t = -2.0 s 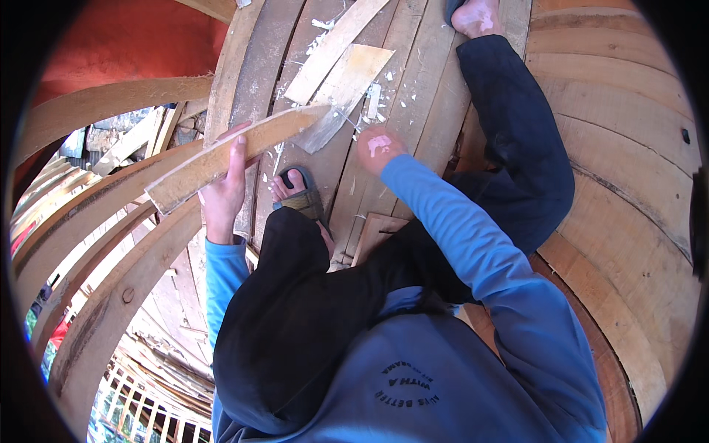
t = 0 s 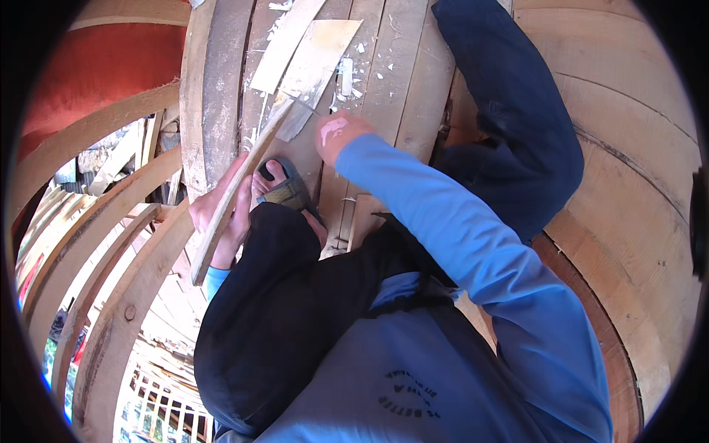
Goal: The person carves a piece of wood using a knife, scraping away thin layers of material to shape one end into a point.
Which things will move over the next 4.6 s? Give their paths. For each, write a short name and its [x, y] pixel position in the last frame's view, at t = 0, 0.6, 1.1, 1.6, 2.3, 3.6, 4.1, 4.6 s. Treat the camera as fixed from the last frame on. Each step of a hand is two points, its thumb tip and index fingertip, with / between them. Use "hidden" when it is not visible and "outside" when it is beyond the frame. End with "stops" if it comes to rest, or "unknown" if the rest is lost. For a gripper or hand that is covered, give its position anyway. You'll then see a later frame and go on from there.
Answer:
flat wooden slat with pointed end: [235, 185] [234, 176] [238, 183] [236, 185] [192, 89] [231, 36] [190, 108] hidden
curved carving knife: [310, 110] [313, 98] [311, 106] [307, 108] [351, 90] [351, 109] [337, 111] [311, 136]
left hand: [246, 177]/[243, 157] [243, 170]/[241, 149] [246, 178]/[245, 158] [244, 181]/[240, 160] [192, 82]/[189, 70] [226, 21]/[218, 21] [210, 110]/[206, 88] unknown
right hand: [329, 137]/[333, 136] [321, 122]/[327, 120] [329, 136]/[333, 132] [310, 140]/[313, 133] [351, 111]/[358, 130] [360, 123]/[371, 128] [343, 127]/[353, 135] [323, 153]/[334, 160]

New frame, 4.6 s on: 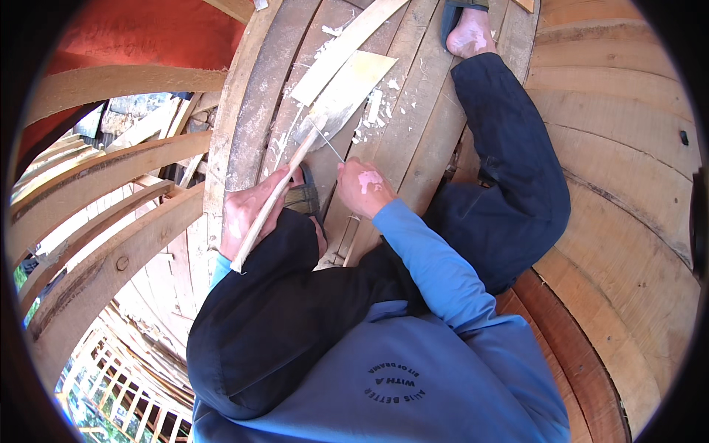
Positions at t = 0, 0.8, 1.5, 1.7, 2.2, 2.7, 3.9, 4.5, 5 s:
flat wooden slat with pointed end: hidden hidden hidden hidden hidden hidden [230, 53] [299, 31] [306, 54]
curved carving knife: [335, 152] [332, 147] [322, 142] [317, 143] [329, 132] [330, 135] [421, 88] [439, 73] [426, 66]
right hand: [342, 168]/[350, 178] [343, 172]/[347, 176] [330, 165]/[334, 172] [325, 161]/[329, 167] [339, 159]/[341, 160] [342, 169]/[344, 169] [416, 98]/[420, 117] [420, 87]/[423, 96] [406, 82]/[410, 87]

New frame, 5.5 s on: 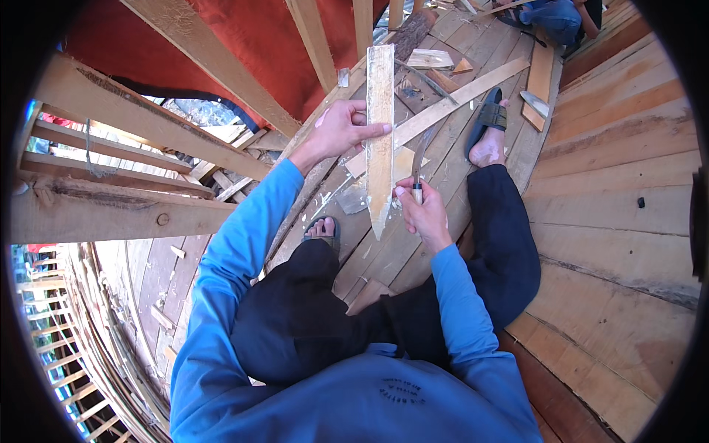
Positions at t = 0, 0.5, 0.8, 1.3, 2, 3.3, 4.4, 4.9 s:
flat wooden slat with pointed end: [380, 141] [377, 144] [375, 144] [351, 136] [336, 143] [349, 153] [348, 155] [346, 149]
curved carving knife: [417, 177] [408, 180] [405, 183] [427, 172] [427, 176] [420, 180] [417, 182] [395, 181]
left hand: [390, 128]/[382, 126] [387, 130]/[383, 127] [377, 108]/[374, 106] [330, 110]/[329, 109] [318, 105]/[315, 113] [352, 105]/[342, 114] [351, 109]/[343, 117] [335, 148]/[332, 137]
right hand: [398, 190]/[399, 187] [386, 199]/[392, 195] [386, 201]/[391, 199] [408, 180]/[413, 176] [416, 183]/[415, 184] [411, 186]/[410, 188] [407, 188]/[407, 191] [397, 192]/[391, 205]

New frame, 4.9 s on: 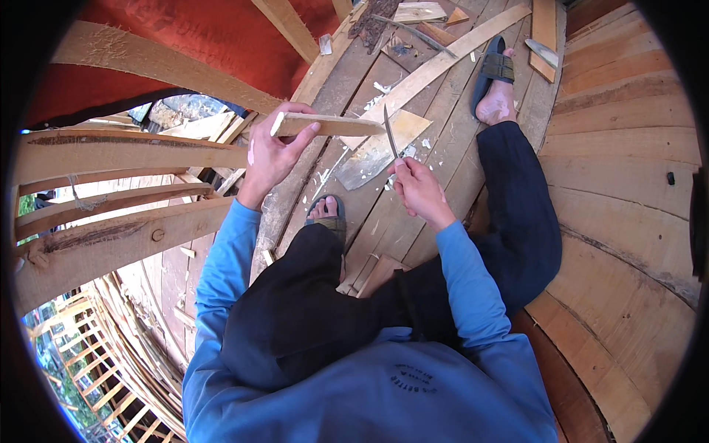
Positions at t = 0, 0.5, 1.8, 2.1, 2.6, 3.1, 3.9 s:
flat wooden slat with pointed end: [330, 125] [340, 177] [360, 203] stops
curved carving knife: [394, 151] [372, 186] [401, 195] [394, 209] [391, 205] [397, 209] [397, 212]
left hand: [317, 126]/[313, 114] [322, 201]/[324, 184] [349, 229]/[355, 234] [348, 221]/[352, 229] [354, 215]/[357, 226] [365, 218]/[373, 231] [363, 216]/[367, 229]
right hand: [397, 163]/[393, 177] [378, 200]/[389, 208] [401, 206]/[402, 222] [395, 215]/[401, 229] [393, 214]/[399, 229] [398, 216]/[404, 231] [401, 220]/[406, 237]

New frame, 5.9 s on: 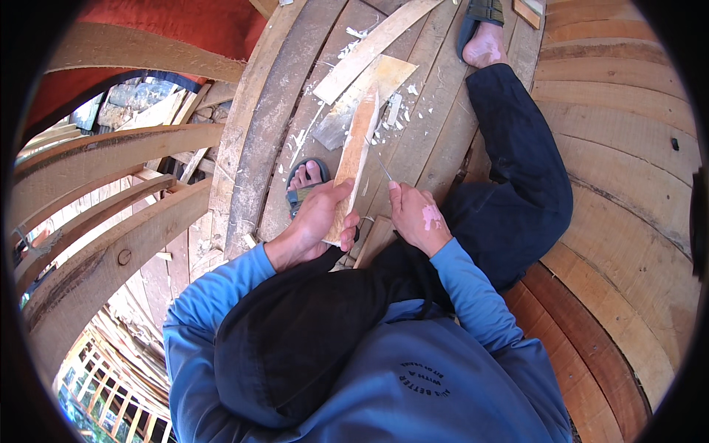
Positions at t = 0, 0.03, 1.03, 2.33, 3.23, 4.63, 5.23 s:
flat wooden slat with pointed end: [353, 164] [353, 164] [317, 43] [345, 23] stops
curved carving knife: [389, 177] [389, 177] [420, 143] [395, 65] [381, 81] [375, 97] [371, 99]
left hand: [349, 180]/[354, 194] [349, 180]/[353, 194] [291, 21]/[274, 6] outside outside outside outside
right hand: [393, 183]/[399, 200] [392, 183]/[399, 200] [413, 153]/[416, 159] [409, 82]/[398, 58] [392, 96]/[381, 73] [385, 112]/[377, 91] [387, 112]/[372, 90]

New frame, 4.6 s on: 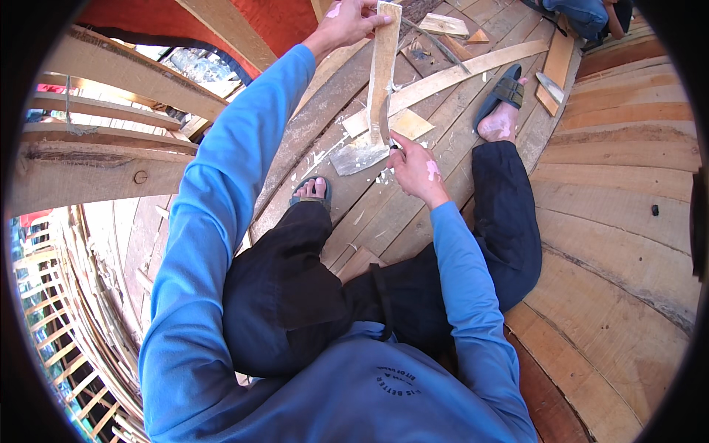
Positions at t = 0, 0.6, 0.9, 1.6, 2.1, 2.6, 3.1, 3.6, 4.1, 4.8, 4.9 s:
curved carving knife: [389, 140] [386, 140] [383, 140] [380, 111] [384, 113] [393, 119] [386, 116] [384, 113] [389, 117] stops
right hand: [393, 154]/[393, 136] [394, 155]/[389, 134] [394, 156]/[388, 135] [383, 150]/[387, 118] [385, 155]/[394, 122] [396, 160]/[404, 129] [389, 158]/[396, 126] [388, 153]/[393, 122] [395, 159]/[400, 127] stops

